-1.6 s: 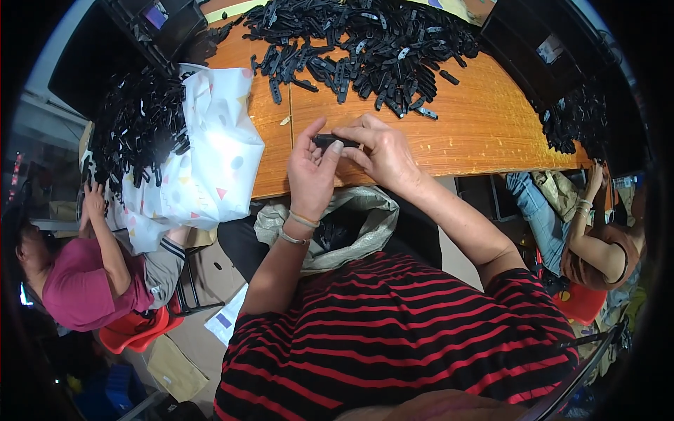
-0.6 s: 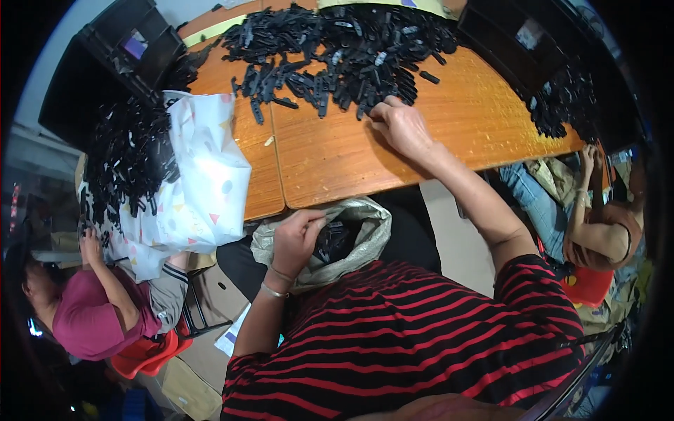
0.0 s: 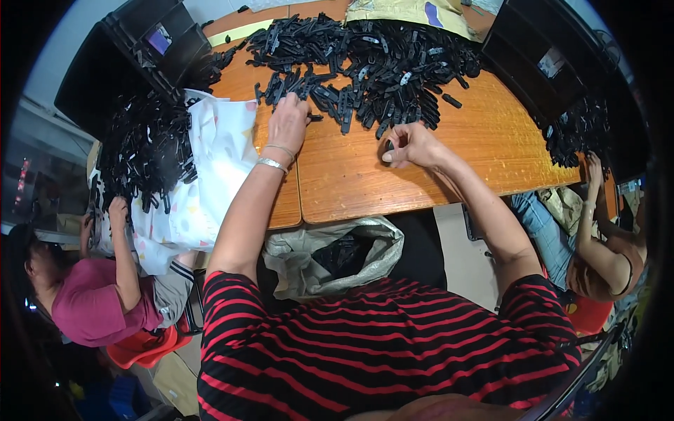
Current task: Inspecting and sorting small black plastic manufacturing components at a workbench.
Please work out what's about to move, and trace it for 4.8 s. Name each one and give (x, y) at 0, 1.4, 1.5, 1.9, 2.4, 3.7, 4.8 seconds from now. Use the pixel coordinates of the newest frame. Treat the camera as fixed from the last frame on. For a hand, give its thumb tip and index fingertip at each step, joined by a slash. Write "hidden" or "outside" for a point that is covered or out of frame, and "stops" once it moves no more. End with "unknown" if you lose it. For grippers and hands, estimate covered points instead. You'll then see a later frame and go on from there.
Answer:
long black plastic clip part: (311, 118) (323, 164) (323, 166) (330, 173) hidden hidden hidden
black plastic clip cover: (388, 151) (333, 162) (333, 163) (337, 171) hidden hidden hidden
long black plastic clip part: hidden hidden hidden hidden hidden (327, 152) (336, 164)
black plastic clip cover: hidden hidden hidden hidden hidden (354, 144) (347, 159)
left hand: (306, 116)/(307, 111) (340, 169)/(318, 137) (340, 169)/(319, 137) (337, 174)/(331, 150) (334, 223)/(334, 218) (337, 156)/(335, 144) (344, 166)/(333, 139)
right hand: (383, 156)/(390, 150) (345, 168)/(341, 154) (344, 171)/(341, 157) (338, 183)/(343, 157) (369, 182)/(374, 170) (360, 147)/(356, 132) (347, 175)/(351, 150)

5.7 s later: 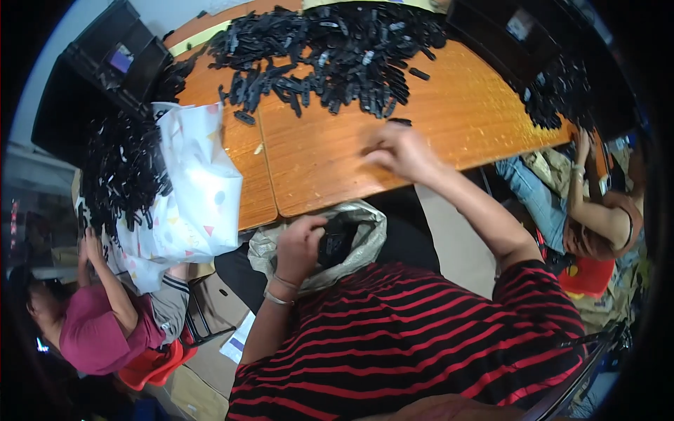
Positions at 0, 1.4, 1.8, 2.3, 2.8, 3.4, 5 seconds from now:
long black plastic clip part: hidden (305, 136) (305, 145) (301, 156) hidden hidden hidden
black plastic clip cover: (399, 122) (324, 136) (315, 146) (310, 156) hidden hidden hidden
long black plastic clip part: hidden (284, 92) (284, 92) (284, 92) (284, 92) (286, 83) (283, 153)
black plastic clip cover: hidden hidden hidden hidden hidden (329, 105) (304, 142)
left hand: (319, 232)/(321, 221) (314, 144)/(307, 125) (321, 155)/(309, 129) (314, 161)/(305, 142) (319, 215)/(317, 206) (313, 95)/(302, 86) (300, 146)/(287, 123)
right hand: (371, 159)/(372, 146) (329, 144)/(327, 130) (326, 151)/(325, 137) (313, 167)/(323, 147) (333, 182)/(337, 170) (339, 110)/(338, 100) (310, 150)/(308, 131)

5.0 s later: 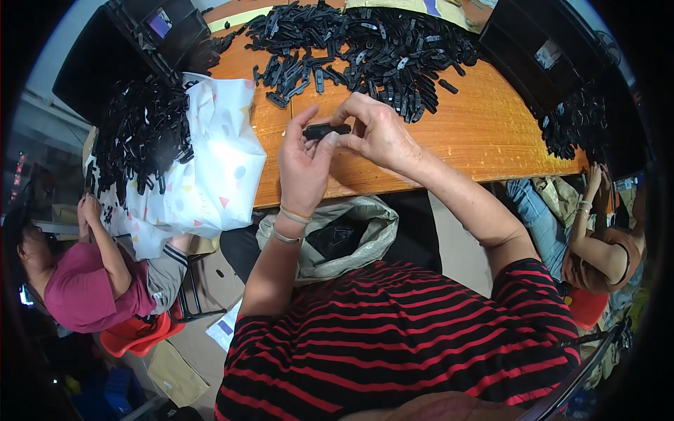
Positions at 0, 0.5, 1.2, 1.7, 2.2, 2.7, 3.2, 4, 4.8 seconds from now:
long black plastic clip part: (319, 133) (325, 148) hidden hidden hidden hidden hidden hidden hidden
black plastic clip cover: (335, 129) (335, 143) hidden hidden hidden hidden hidden hidden hidden
long black plastic clip part: (277, 100) (277, 100) (277, 100) (293, 112) (311, 127) (319, 136) (323, 147) hidden hidden
black plastic clip cover: hidden (368, 106) (364, 106) (357, 133) (336, 125) (331, 134) (332, 144) hidden hidden
left hand: (331, 133)/(322, 109) (334, 145)/(328, 124) (327, 190)/(327, 182) (272, 103)/(277, 95) (311, 130)/(308, 118) (332, 143)/(323, 122) (336, 151)/(328, 134) (337, 200)/(334, 191) (311, 107)/(303, 103)
right hand: (339, 139)/(340, 120) (330, 157)/(342, 133) (367, 108)/(364, 103) (359, 135)/(360, 123) (342, 133)/(349, 127) (341, 142)/(346, 129) (334, 156)/(344, 136) (358, 134)/(355, 124) (360, 118)/(364, 103)

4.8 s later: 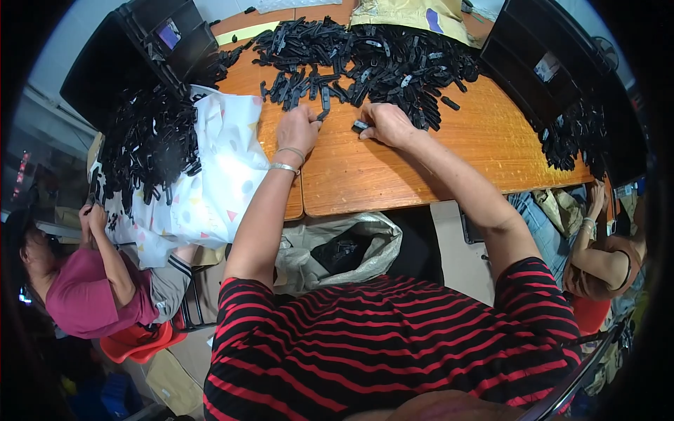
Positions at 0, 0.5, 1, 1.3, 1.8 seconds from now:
long black plastic clip part: (320, 117) (329, 136) (326, 140) (327, 147) (322, 166)
black plastic clip cover: (360, 126) (347, 133) (338, 139) (335, 146) (335, 169)
left hand: (316, 124)/(308, 119) (335, 143)/(331, 130) (339, 150)/(332, 133) (342, 153)/(333, 137) (334, 164)/(334, 159)
right hand: (364, 135)/(367, 120) (350, 139)/(349, 125) (344, 149)/(347, 136) (340, 153)/(345, 135) (329, 182)/(337, 159)

